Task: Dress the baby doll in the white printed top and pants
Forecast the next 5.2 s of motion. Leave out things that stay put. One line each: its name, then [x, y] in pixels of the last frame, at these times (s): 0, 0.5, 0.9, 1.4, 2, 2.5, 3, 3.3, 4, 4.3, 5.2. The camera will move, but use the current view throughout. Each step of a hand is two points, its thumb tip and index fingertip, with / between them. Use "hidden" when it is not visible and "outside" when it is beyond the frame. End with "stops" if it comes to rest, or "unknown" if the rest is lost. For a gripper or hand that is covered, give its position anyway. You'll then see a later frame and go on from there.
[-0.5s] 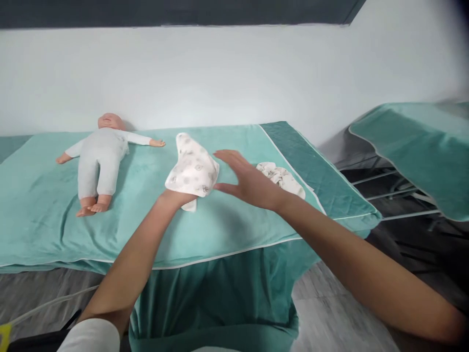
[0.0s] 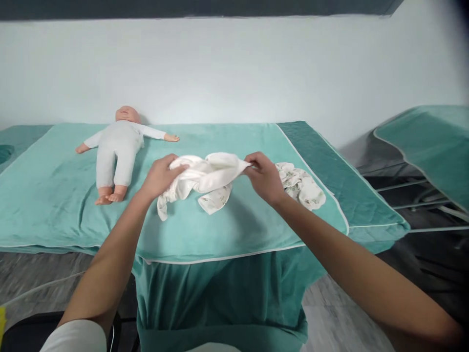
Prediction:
white printed baby top: [207, 177] [206, 185] [209, 185] [207, 180] [213, 155] [209, 186] [207, 195] [207, 185] [208, 167] [208, 168] [206, 160]
left hand: [187, 165]/[181, 169] [172, 152]/[174, 161] [189, 144]/[191, 155] [186, 145]/[193, 138] [153, 139]/[160, 128] [175, 161]/[172, 150] [195, 176]/[191, 171] [193, 165]/[186, 156] [196, 149]/[188, 144] [198, 151]/[189, 146] [206, 173]/[203, 165]
right hand: [244, 168]/[244, 166] [254, 189]/[245, 190] [201, 168]/[202, 167] [215, 143]/[213, 144] [275, 140]/[258, 137] [252, 162]/[241, 156] [213, 174]/[223, 164] [217, 168]/[225, 152] [216, 152]/[223, 143] [216, 151]/[222, 144] [212, 174]/[214, 163]

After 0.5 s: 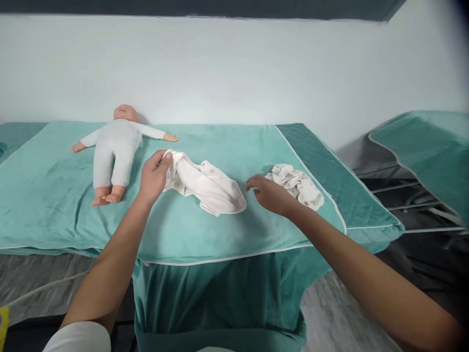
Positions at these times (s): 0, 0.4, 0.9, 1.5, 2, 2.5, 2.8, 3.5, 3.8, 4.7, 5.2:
white printed baby top: [207, 186] [211, 186] [210, 181] [216, 155] [209, 186] [207, 195] [207, 186] [208, 168] [208, 168] [206, 160] [211, 166]
left hand: [173, 152]/[174, 160] [192, 143]/[193, 154] [188, 144]/[195, 137] [154, 137]/[161, 127] [175, 160]/[172, 150] [195, 176]/[191, 171] [193, 165]/[186, 155] [196, 149]/[188, 144] [198, 151]/[189, 146] [206, 173]/[203, 165] [205, 181]/[210, 187]
right hand: [254, 190]/[246, 191] [202, 168]/[204, 167] [218, 142]/[215, 143] [278, 140]/[260, 137] [252, 163]/[242, 156] [213, 174]/[223, 164] [217, 168]/[225, 152] [216, 152]/[223, 143] [216, 151]/[222, 144] [212, 174]/[214, 164] [250, 179]/[241, 170]

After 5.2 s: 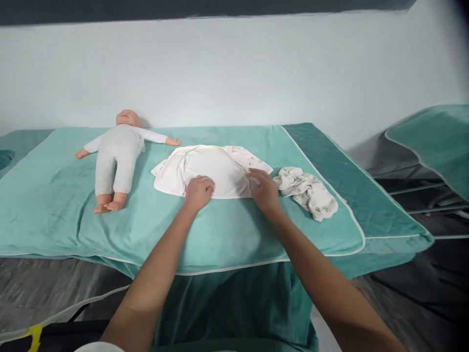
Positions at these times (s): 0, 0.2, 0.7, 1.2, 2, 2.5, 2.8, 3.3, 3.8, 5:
left hand: [208, 187]/[214, 193] [208, 189]/[214, 194] [208, 187]/[214, 190] [207, 185]/[213, 188] [205, 184]/[212, 188] [205, 184]/[212, 187] [207, 184]/[213, 186] [271, 185]/[258, 186] [262, 183]/[261, 191] [250, 184]/[255, 182]
right hand: [256, 184]/[246, 175] [270, 171]/[272, 165] [262, 169]/[269, 166] [256, 156]/[256, 148] [232, 163]/[234, 153] [246, 163]/[249, 161] [246, 157]/[252, 161] [253, 149]/[257, 160] unknown

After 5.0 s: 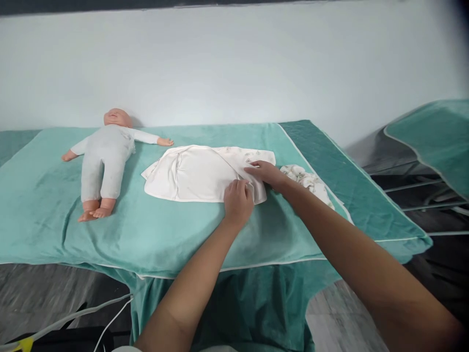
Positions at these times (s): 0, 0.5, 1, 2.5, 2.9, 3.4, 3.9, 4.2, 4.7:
white printed baby top: [207, 174] [207, 174] [206, 172] [207, 176] [200, 179] [198, 176] [195, 174] [204, 175] [198, 178]
left hand: [244, 187]/[249, 184] [253, 192]/[251, 197] [218, 191]/[220, 194] [173, 195]/[175, 194] [173, 197]/[176, 197] [175, 194]/[176, 198] [175, 193]/[176, 199] [172, 193]/[175, 201] [173, 195]/[176, 203]
right hand: [244, 168]/[246, 167] [251, 172]/[241, 164] [228, 176]/[229, 164] [176, 184]/[179, 172] [197, 166]/[205, 155] [206, 167]/[215, 157] [200, 174]/[208, 162] [177, 171]/[185, 160] [199, 162]/[207, 153]

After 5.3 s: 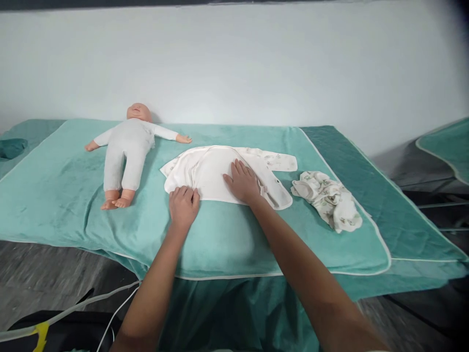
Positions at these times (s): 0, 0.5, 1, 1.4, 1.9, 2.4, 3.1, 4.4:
white printed baby top: [219, 173] [219, 173] [219, 173] [219, 173] [225, 175] [223, 176] [227, 175] [214, 181]
left hand: [195, 190]/[194, 198] [189, 188]/[191, 190] [184, 190]/[185, 190] [164, 186]/[159, 183] unknown
right hand: [225, 174]/[233, 163] [220, 201]/[219, 187] [227, 200]/[224, 201] [219, 202]/[215, 191] [195, 188]/[193, 178] [197, 180]/[197, 171] [193, 180]/[185, 173] [226, 167]/[230, 157]

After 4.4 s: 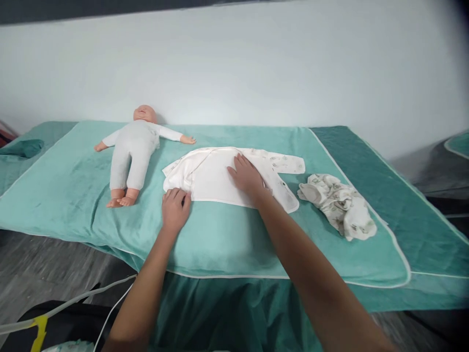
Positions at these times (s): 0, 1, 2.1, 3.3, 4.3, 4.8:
baby doll with white body: [136, 143] [143, 146] [237, 169] [247, 178] [246, 172] [225, 168]
white printed baby top: [223, 176] [223, 176] [223, 176] [208, 184] [208, 183] [255, 190]
left hand: [189, 194]/[189, 200] [129, 141]/[139, 145] [219, 165]/[218, 165] [180, 161]/[181, 160] [211, 155]/[204, 147] [216, 136]/[219, 131]
right hand: [230, 168]/[234, 158] [143, 117]/[156, 115] [231, 136]/[230, 129] [204, 154]/[211, 155] [274, 152]/[270, 156] [247, 160]/[245, 150]

